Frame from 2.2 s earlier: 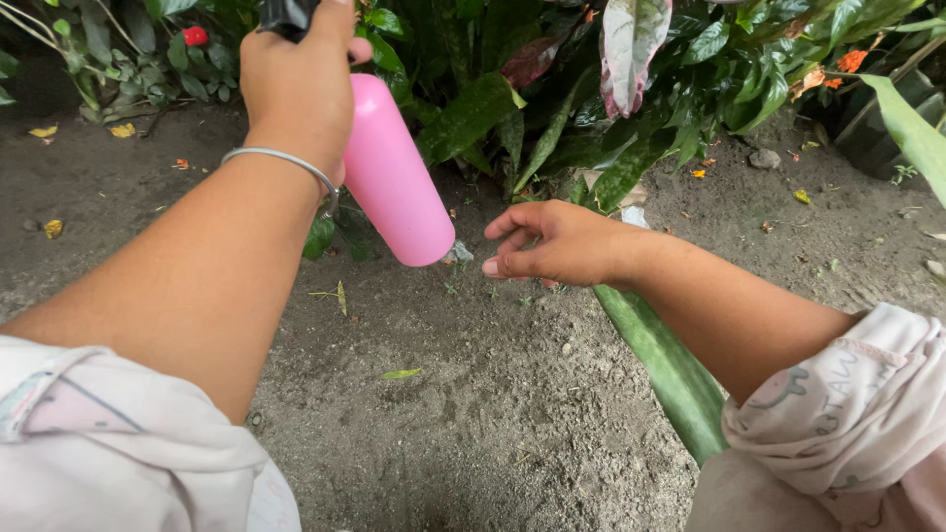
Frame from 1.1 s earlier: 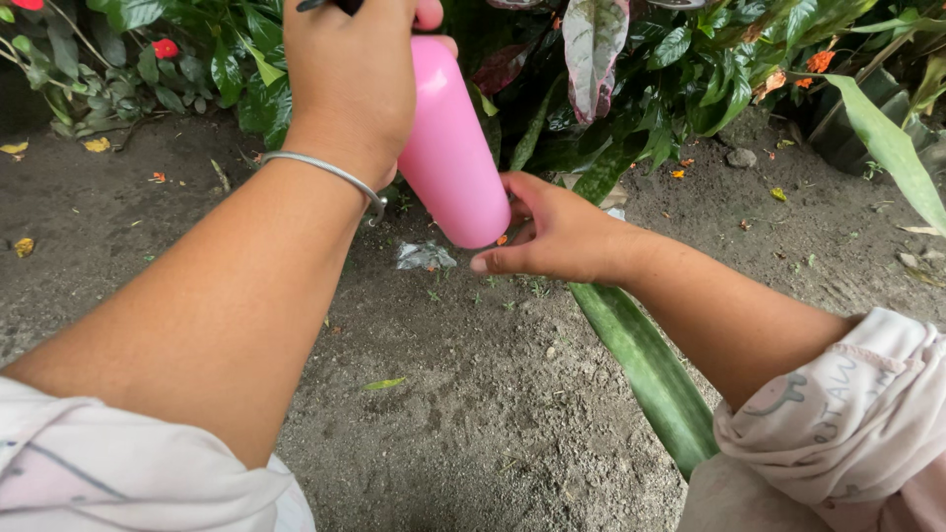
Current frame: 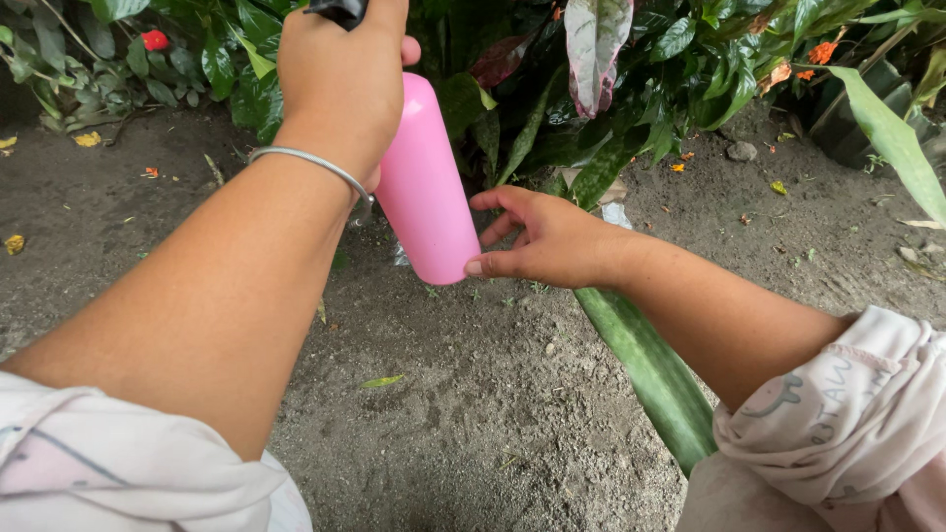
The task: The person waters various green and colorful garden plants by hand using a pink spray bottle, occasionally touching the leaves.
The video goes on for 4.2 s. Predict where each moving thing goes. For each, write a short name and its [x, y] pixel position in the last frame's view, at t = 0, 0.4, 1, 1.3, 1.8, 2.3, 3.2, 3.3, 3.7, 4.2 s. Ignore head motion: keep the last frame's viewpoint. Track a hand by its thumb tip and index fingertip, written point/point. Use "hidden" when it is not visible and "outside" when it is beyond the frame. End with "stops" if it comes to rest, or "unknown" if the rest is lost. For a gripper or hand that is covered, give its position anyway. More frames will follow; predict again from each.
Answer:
pink spray bottle: [414, 155] [364, 135] [349, 135] [323, 128] [355, 165] [393, 209] [517, 199] [532, 177] [512, 67] hidden
left hand: outside/[401, 43] outside/[281, 57] [216, 19]/[264, 56] [180, 9]/[236, 56] [271, 21]/[287, 66] [383, 66]/[385, 105] [547, 71]/[526, 79] [542, 41]/[524, 69] outside unknown
right hand: [470, 273]/[475, 201] [476, 266]/[477, 187] [470, 258]/[476, 186] [468, 260]/[474, 190] [462, 252]/[471, 182] [457, 236]/[471, 162] [492, 176]/[491, 138] [490, 153]/[490, 106] [461, 7]/outside unknown

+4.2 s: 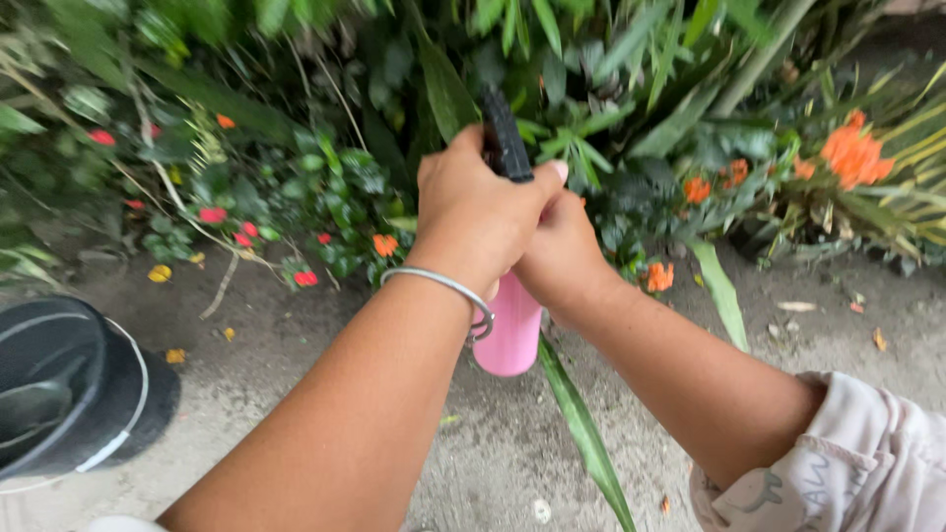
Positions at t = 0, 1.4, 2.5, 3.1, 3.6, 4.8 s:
pink spray bottle: [508, 266] outside outside outside hidden outside
right hand: [484, 217]/[489, 216] outside outside outside unknown

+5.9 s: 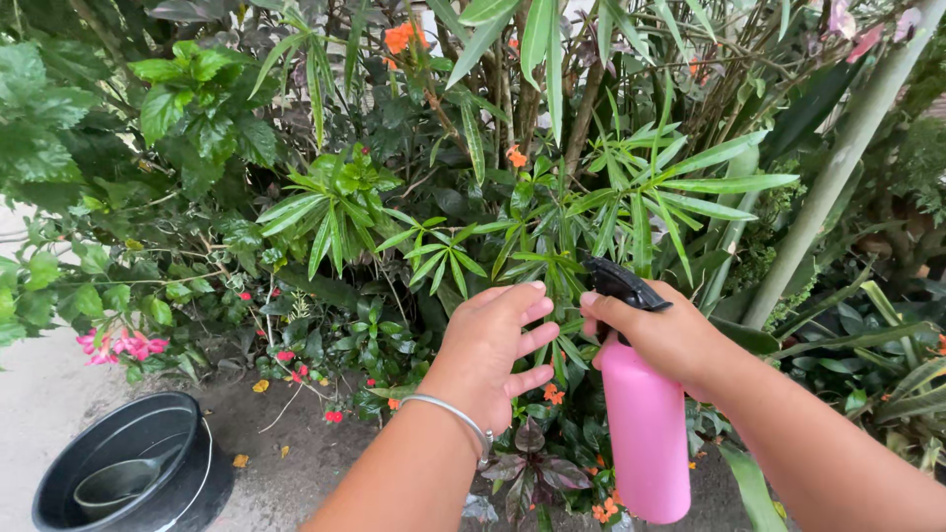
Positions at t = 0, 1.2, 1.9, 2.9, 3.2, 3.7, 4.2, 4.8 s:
pink spray bottle: [640, 399] [739, 379] [739, 386] [717, 386] [679, 367] [584, 332] [565, 257] [582, 259]
left hand: [538, 282]/[539, 291] [629, 260]/[621, 264] [621, 273]/[618, 269] [696, 352]/[643, 300] [767, 412]/[654, 248] [621, 227]/[564, 200] [554, 143]/[542, 153] [568, 135]/[573, 166]
right hand: [584, 299]/[597, 335] [729, 260]/[712, 297] [733, 263]/[709, 289] [672, 267]/[668, 310] [650, 243]/[645, 255] [677, 305]/[615, 254] [577, 403]/[576, 300] [580, 397]/[580, 289]

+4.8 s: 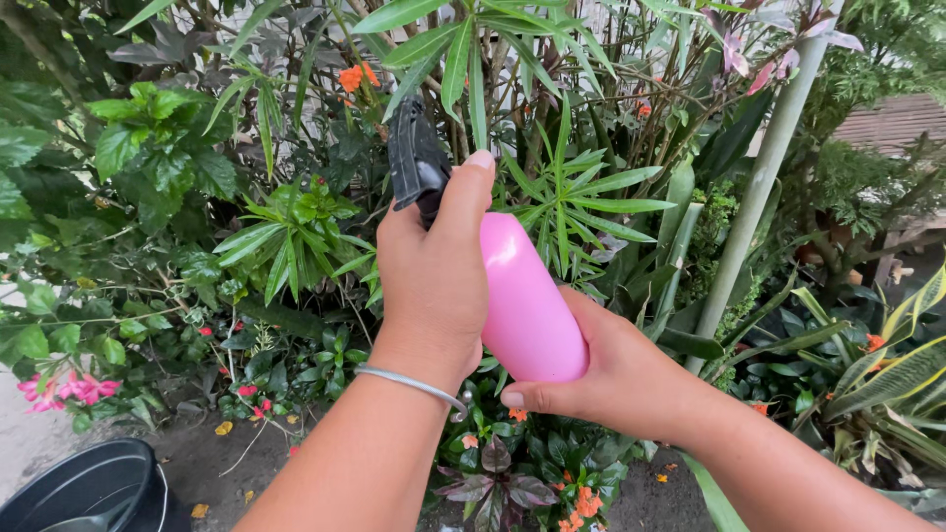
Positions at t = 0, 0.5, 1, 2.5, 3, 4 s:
pink spray bottle: [506, 273] [480, 292] [481, 302] [478, 287] [475, 283] [541, 328]
left hand: [478, 164]/[488, 191] [475, 183]/[465, 193] [498, 199]/[481, 222] [478, 184]/[465, 201] [464, 177]/[460, 191] [536, 217]/[510, 218]
right hand: [511, 401]/[515, 302] [518, 382]/[525, 294] [528, 369]/[529, 295] [540, 375]/[525, 337] [542, 369]/[533, 325] [522, 317]/[497, 266]

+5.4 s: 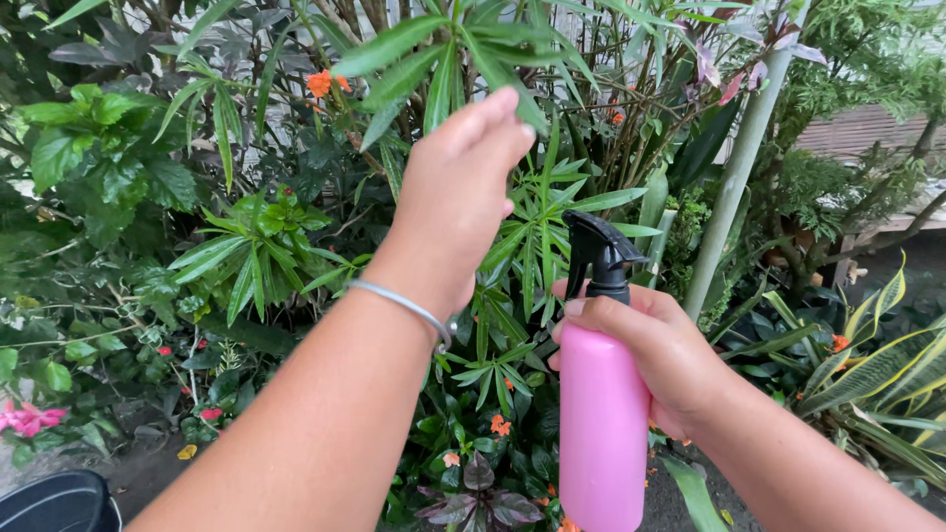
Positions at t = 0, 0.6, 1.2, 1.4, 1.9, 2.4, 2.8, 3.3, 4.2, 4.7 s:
pink spray bottle: [602, 392] [573, 386] [552, 366] [552, 351] [539, 338] [581, 372] [613, 384] [602, 402] [577, 407] [600, 403]
branch with long narrow green leaves: [448, 62] [453, 165] [455, 179] [456, 183] [454, 192] [452, 194] [451, 191] [451, 188] [454, 190] [444, 196]
left hand: [521, 135]/[508, 98] [475, 260]/[459, 252] [475, 278]/[462, 269] [476, 279]/[465, 270] [476, 289]/[466, 280] [475, 288]/[463, 281] [472, 284]/[460, 275] [472, 281]/[458, 273] [477, 289]/[463, 277] [465, 296]/[451, 287]
right hand: [576, 307]/[558, 296] [533, 337]/[519, 308] [513, 326]/[500, 299] [502, 316]/[503, 298] [487, 285]/[485, 276] [546, 298]/[532, 284] [575, 300]/[570, 298] [546, 350]/[540, 342] [533, 390]/[518, 358] [552, 345]/[553, 335]

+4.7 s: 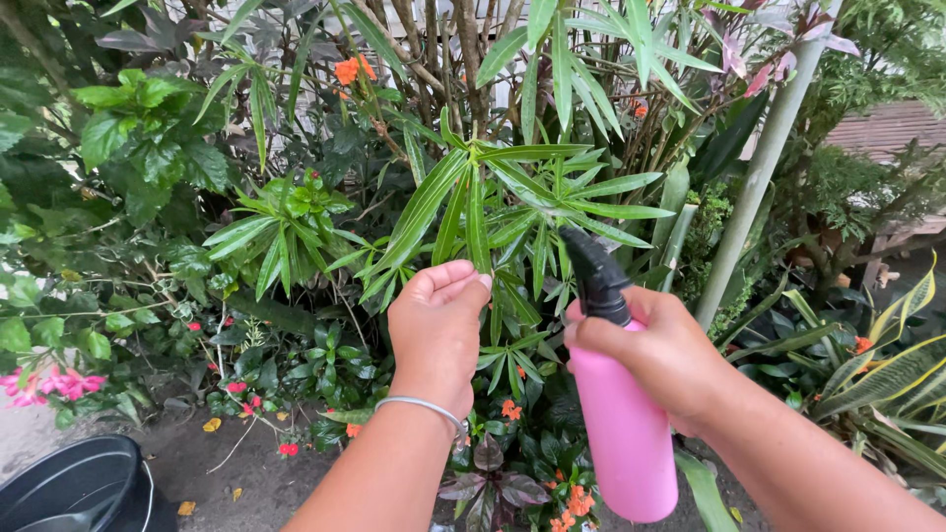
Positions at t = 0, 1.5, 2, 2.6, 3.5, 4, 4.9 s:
pink spray bottle: [618, 390] [650, 410] [610, 494] outside outside [937, 438] [678, 255]
branch with long narrow green leaves: [470, 177] [486, 169] [436, 60] stops
left hand: [486, 280]/[472, 270] [505, 274]/[491, 264] [433, 355]/[421, 343] [431, 504]/[428, 479] [855, 389]/[811, 373] [944, 321]/[885, 313] [593, 215]/[614, 227]
right hand: [572, 330]/[572, 322] [598, 360]/[592, 342] [540, 429]/[536, 394] outside [852, 477]/[794, 439] [859, 384]/[825, 378] [649, 244]/[628, 231]

